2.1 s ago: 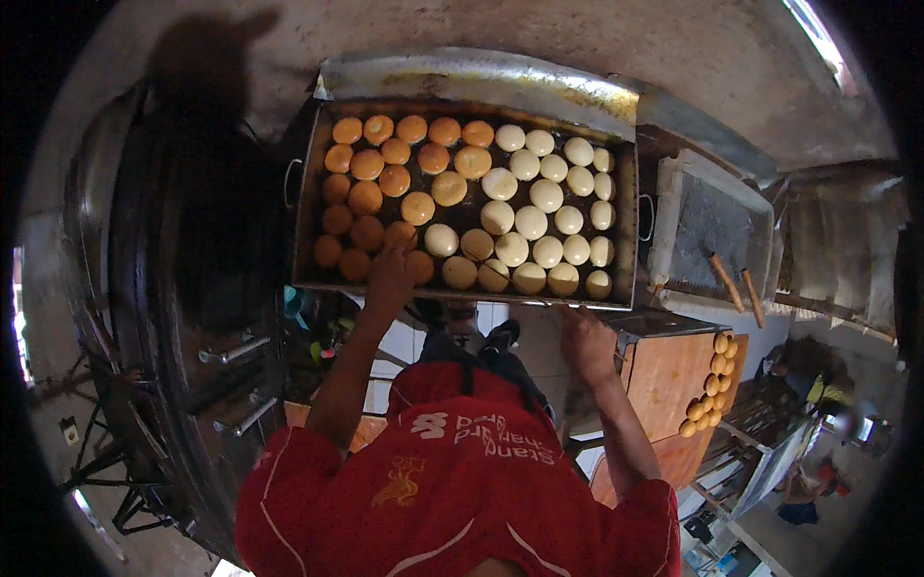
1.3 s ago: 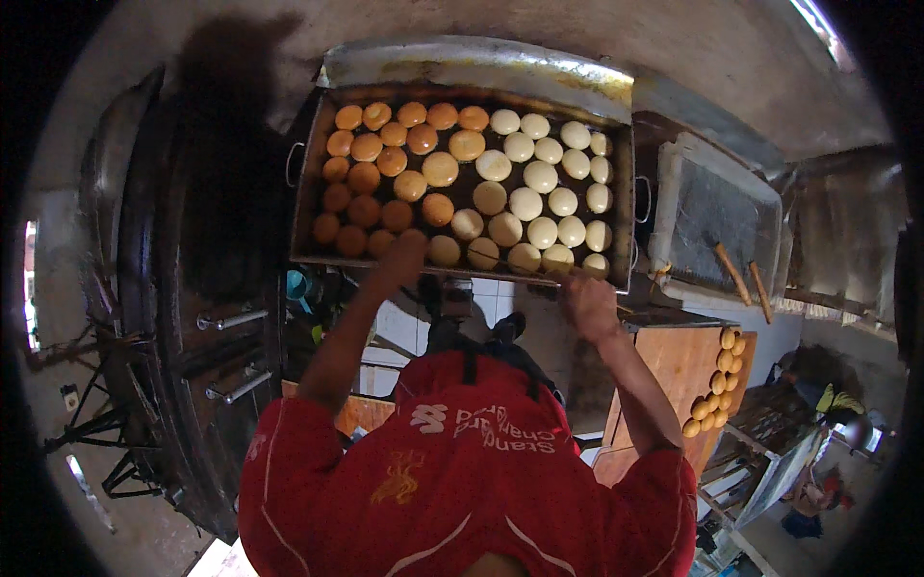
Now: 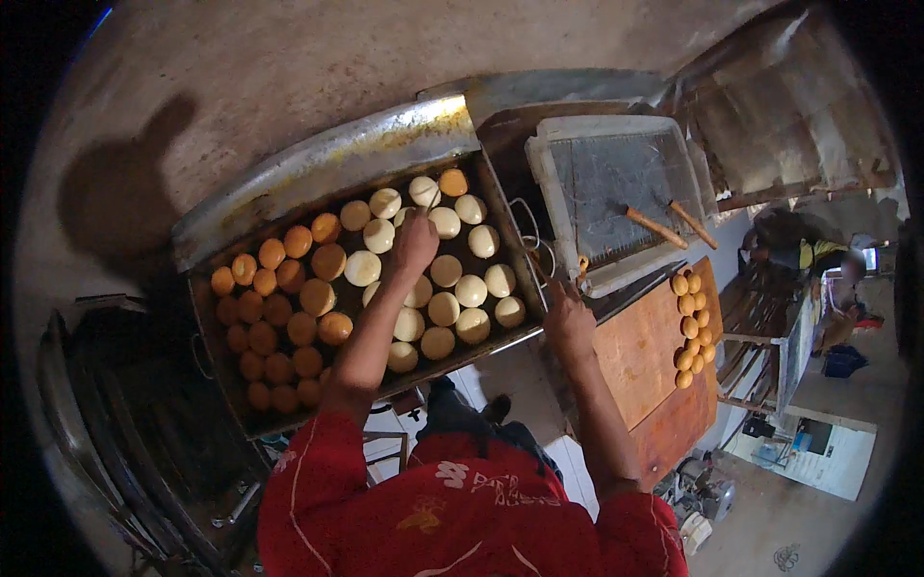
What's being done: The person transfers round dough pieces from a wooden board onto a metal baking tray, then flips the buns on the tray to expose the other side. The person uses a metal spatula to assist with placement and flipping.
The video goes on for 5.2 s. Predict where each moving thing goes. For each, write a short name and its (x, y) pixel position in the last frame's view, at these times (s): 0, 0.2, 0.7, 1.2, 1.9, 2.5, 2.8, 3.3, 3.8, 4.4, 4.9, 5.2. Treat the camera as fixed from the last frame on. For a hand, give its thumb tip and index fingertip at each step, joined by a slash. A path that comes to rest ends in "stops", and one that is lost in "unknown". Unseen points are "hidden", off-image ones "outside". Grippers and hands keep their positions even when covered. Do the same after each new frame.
thin wooden stick: (429, 201) (448, 211) (453, 250) (457, 246) (472, 304) (487, 302) (470, 303) (394, 237) (376, 252) (357, 208) (332, 222) (350, 241)
thin wooden stick: (543, 270) (538, 279) (568, 324) (583, 302) (614, 361) (622, 341) (597, 316) (518, 273) (495, 248) (468, 245) (455, 237) (482, 258)
round dough bun: (471, 209) (473, 211) (451, 217) stops
round dough bun: (510, 312) (510, 312) (510, 312) (510, 312) (510, 312) (500, 300) (504, 294) stops
left hand: (429, 219)/(426, 209) (454, 225)/(450, 218) (459, 268)/(455, 258) (472, 262)/(465, 254) (476, 328)/(476, 319) (480, 319)/(476, 315) (468, 319)/(461, 311) (407, 246)/(400, 243) (385, 269)/(380, 264) (364, 218)/(358, 218) (347, 236)/(339, 236) (352, 271)/(346, 269)
right hand: (556, 306)/(554, 279) (552, 310)/(547, 288) (571, 349)/(568, 326) (563, 340)/(561, 313) (611, 369)/(610, 354) (621, 348)/(607, 337) (593, 342)/(590, 327) (552, 302)/(543, 288) (513, 260)/(512, 249) (492, 258)/(479, 241) (469, 244)/(457, 233) (511, 266)/(496, 254)

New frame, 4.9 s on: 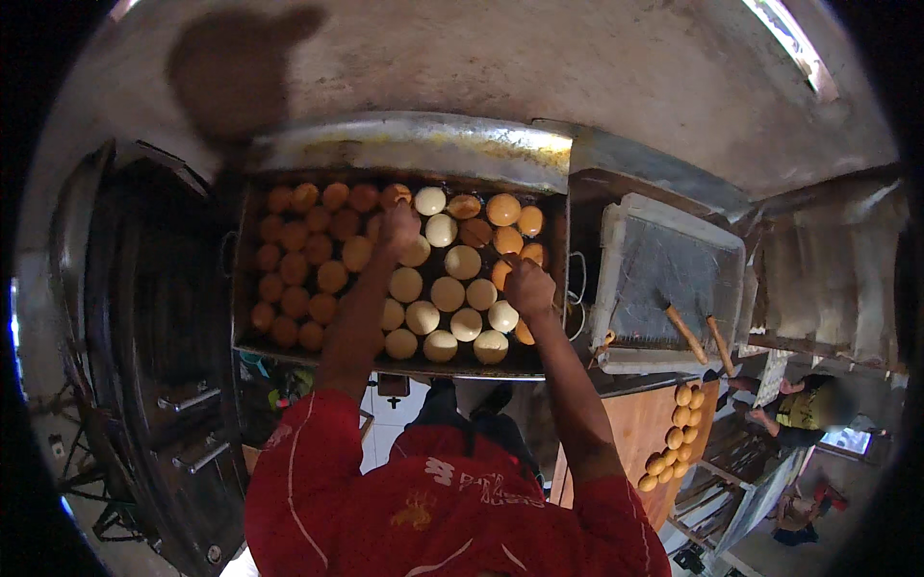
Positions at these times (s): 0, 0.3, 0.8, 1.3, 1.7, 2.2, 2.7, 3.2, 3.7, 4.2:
thin wooden stick: (404, 198) (413, 222) (429, 264) (458, 293) (465, 297) (480, 345) (450, 342) (414, 320) (384, 229) (398, 267)
thin wooden stick: (508, 261) (524, 290) (550, 319) (583, 351) (596, 370) (602, 375) (599, 376) (546, 364) (494, 295) (508, 323)
left hand: (413, 216)/(405, 212) (403, 248)/(398, 245) (435, 282)/(430, 273) (464, 310)/(459, 304) (463, 315)/(460, 303) (473, 354)/(466, 347) (448, 358)/(444, 346) (413, 339)/(407, 331) (400, 251)/(396, 250) (403, 286)/(402, 283)
right hand: (517, 273)/(511, 258) (546, 308)/(537, 292) (577, 342)/(567, 323) (584, 368)/(581, 357) (588, 398)/(592, 389) (601, 398)/(596, 390) (597, 402)/(589, 389) (582, 383)/(570, 365) (512, 310)/(503, 292) (531, 340)/(524, 322)

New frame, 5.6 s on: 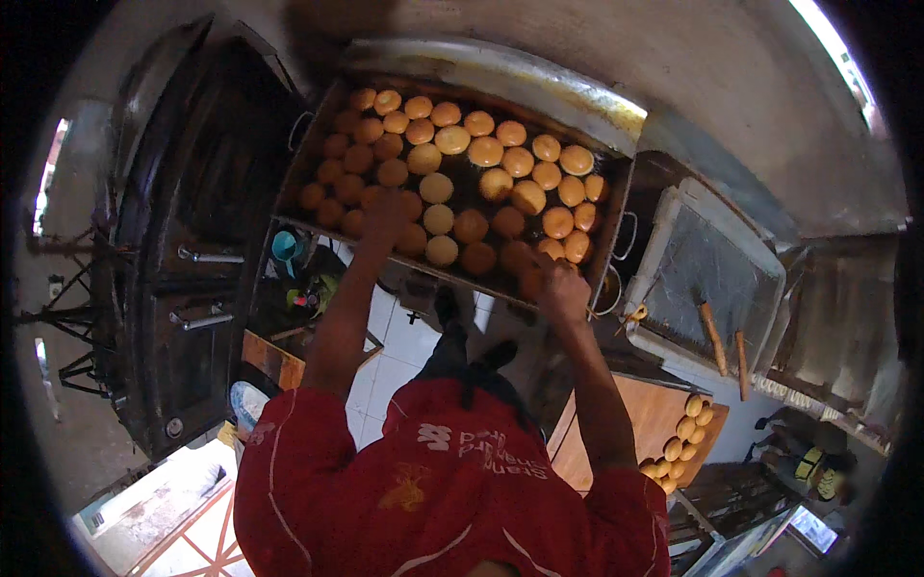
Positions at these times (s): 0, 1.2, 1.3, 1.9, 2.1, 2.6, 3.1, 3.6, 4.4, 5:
thin wooden stick: (530, 257) (551, 298) (556, 301) (531, 277) (509, 290) (375, 415) hidden hidden hidden hidden
left hand: (403, 210)/(397, 202) (407, 260)/(409, 254) (398, 256)/(399, 250) (361, 304)/(369, 300) (353, 337)/(358, 333) (310, 424)/(310, 418) (289, 424)/(287, 419) (330, 367)/(331, 356) (368, 360)/(365, 358) (329, 448)/(329, 452)
right hand: (541, 276)/(549, 275) (563, 313)/(562, 308) (567, 316)/(566, 311) (533, 336)/(531, 326) (517, 347)/(514, 338) (366, 406)/(365, 399) (324, 416)/(321, 410) (467, 386)/(469, 384) (720, 357)/(736, 356) (700, 354)/(705, 350)

